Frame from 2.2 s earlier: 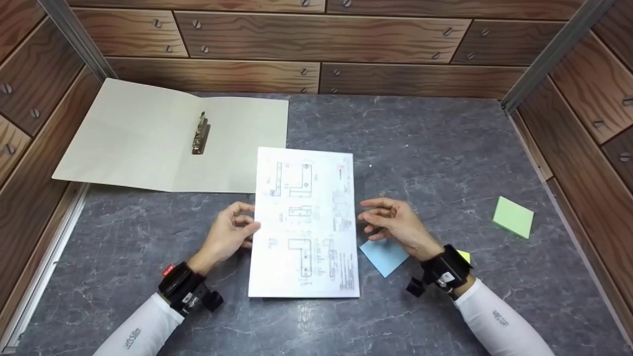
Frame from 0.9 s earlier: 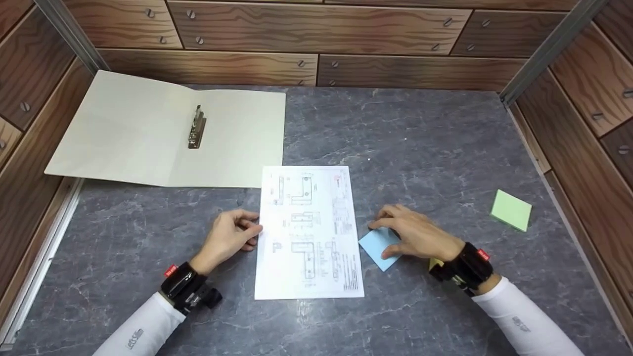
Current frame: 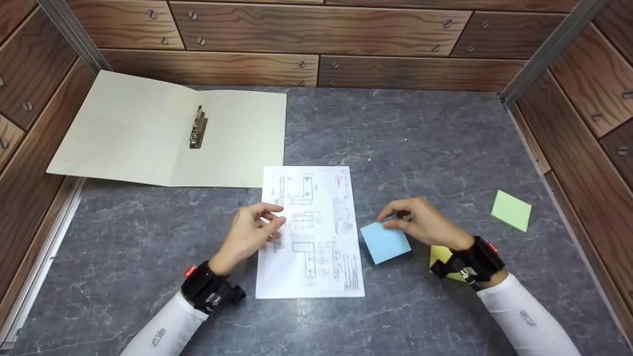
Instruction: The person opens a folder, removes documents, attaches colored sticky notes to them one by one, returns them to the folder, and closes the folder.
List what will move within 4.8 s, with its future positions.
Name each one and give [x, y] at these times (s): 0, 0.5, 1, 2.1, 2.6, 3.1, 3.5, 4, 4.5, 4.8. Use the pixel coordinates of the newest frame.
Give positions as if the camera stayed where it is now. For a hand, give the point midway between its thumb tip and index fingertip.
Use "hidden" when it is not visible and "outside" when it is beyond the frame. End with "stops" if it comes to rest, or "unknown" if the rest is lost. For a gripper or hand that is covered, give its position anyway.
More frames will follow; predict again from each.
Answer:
blue sticky note pad: [386, 241] [364, 217] [344, 208] [336, 222] [339, 211] [334, 206] [333, 207] [331, 212] [334, 219] [335, 220]
left hand: [295, 219] [331, 225] [348, 229] [336, 225] [341, 215] [334, 208] [332, 208] [333, 210] [339, 220] [337, 222]
right hand: [388, 229] [376, 205] [361, 198] [347, 213] [356, 203] [352, 206] [346, 224] [347, 223] [350, 218] [354, 213]

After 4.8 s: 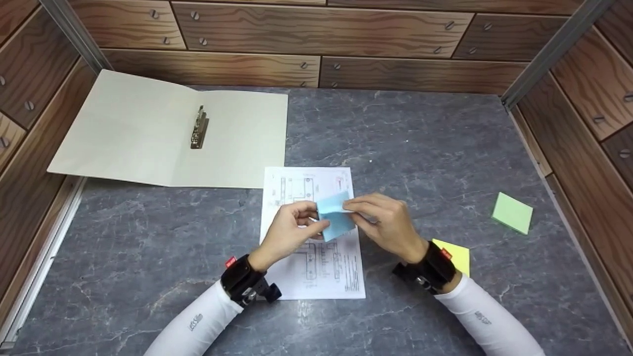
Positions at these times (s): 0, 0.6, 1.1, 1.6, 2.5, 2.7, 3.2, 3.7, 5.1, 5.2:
blue sticky note pad: [336, 222] [336, 224] [337, 227] [334, 227] [285, 225] [263, 223] [205, 219] [178, 221] stops
single blue sticky note: [333, 204] [334, 206] [344, 207] [351, 201] [366, 194] [364, 197] [361, 197] [361, 198] [349, 196] [349, 197]
left hand: [338, 223] [332, 226] [333, 229] [330, 229] [283, 224] [261, 223] [205, 219] [178, 221] [286, 221] [292, 223]
right hand: [355, 214] [354, 213] [362, 209] [370, 204] [383, 199] [379, 203] [379, 205] [378, 206] [369, 206] [368, 207]

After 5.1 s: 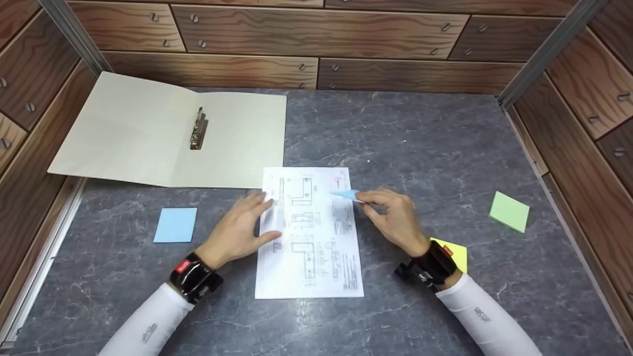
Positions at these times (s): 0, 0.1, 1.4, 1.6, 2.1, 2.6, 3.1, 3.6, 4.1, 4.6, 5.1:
single blue sticky note: [347, 196] [347, 197] [330, 225] [329, 226] [329, 234] [323, 241] [323, 241] [335, 234] stops
left hand: [285, 221] [291, 223] [302, 231] stops
right hand: [367, 205] [366, 207] [346, 232] [344, 236] [339, 249] [329, 250] [329, 249] [342, 245] [358, 245] [366, 244] [355, 231]

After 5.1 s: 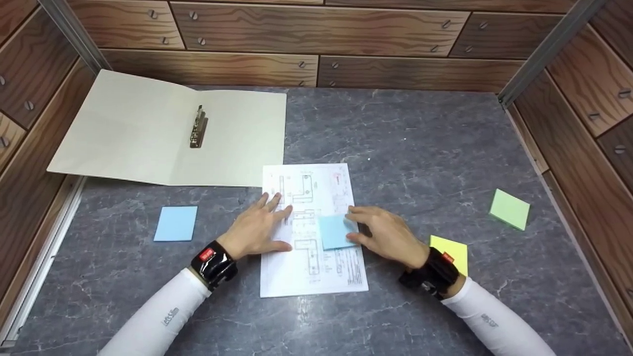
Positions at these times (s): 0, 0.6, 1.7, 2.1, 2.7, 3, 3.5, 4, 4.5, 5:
single blue sticky note: [337, 232] [337, 232] [337, 232] [338, 232] [337, 229] [335, 227] [324, 229] hidden hidden hidden
left hand: [302, 231] [302, 230] [303, 231] [302, 231] [302, 230] [306, 219] [320, 207] [328, 208] [318, 215] [293, 213]
right hand: [356, 229] [365, 210] [360, 215] [361, 213] [358, 222] [353, 218] [343, 224] [332, 237] [335, 232] [339, 237]

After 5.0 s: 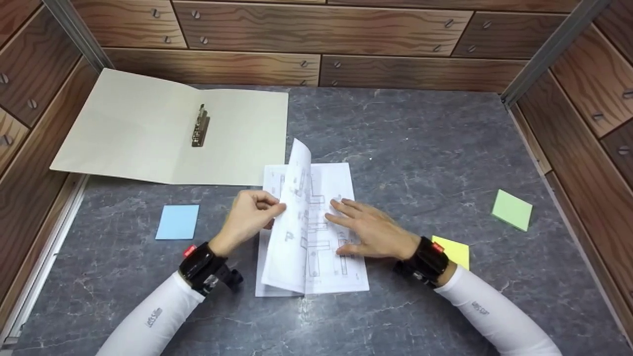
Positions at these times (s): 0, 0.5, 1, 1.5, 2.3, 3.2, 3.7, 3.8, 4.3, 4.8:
stapled technical drawing sheets: [311, 225] [309, 224] [315, 220] [320, 219] [317, 219] [320, 214] stops
left hand: [295, 212] [267, 213] [260, 215] [252, 217] [242, 207] [262, 200] [320, 233] [324, 239] [328, 248] [329, 248]
right hand: [340, 237] [351, 241] [370, 236] [385, 233] [387, 233] [387, 233] [383, 239] [382, 240] [401, 233] [442, 243]

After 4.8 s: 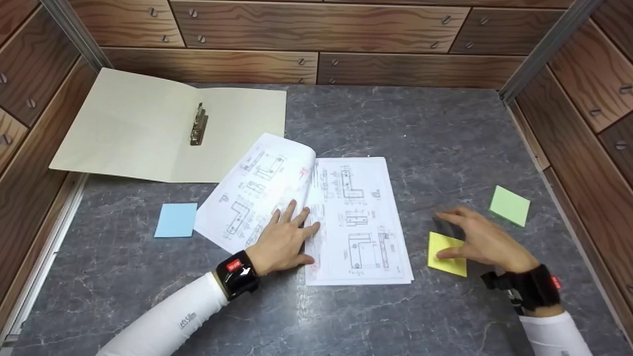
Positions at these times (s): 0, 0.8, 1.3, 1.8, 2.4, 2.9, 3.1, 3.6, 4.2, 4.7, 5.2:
yellow sticky note pad: [447, 254] [445, 254] [442, 247] [418, 228] [370, 222] [351, 223] [348, 223] [342, 222] [339, 211] stops
left hand: [327, 246] [327, 245] [327, 245] [328, 238] [330, 227] [344, 230] [345, 231] [339, 226] [334, 218] stops
right hand: [440, 239] [438, 253] [437, 236] [418, 216] [373, 209] [353, 212] [351, 212] [353, 207] [360, 206] [360, 205] [359, 199]

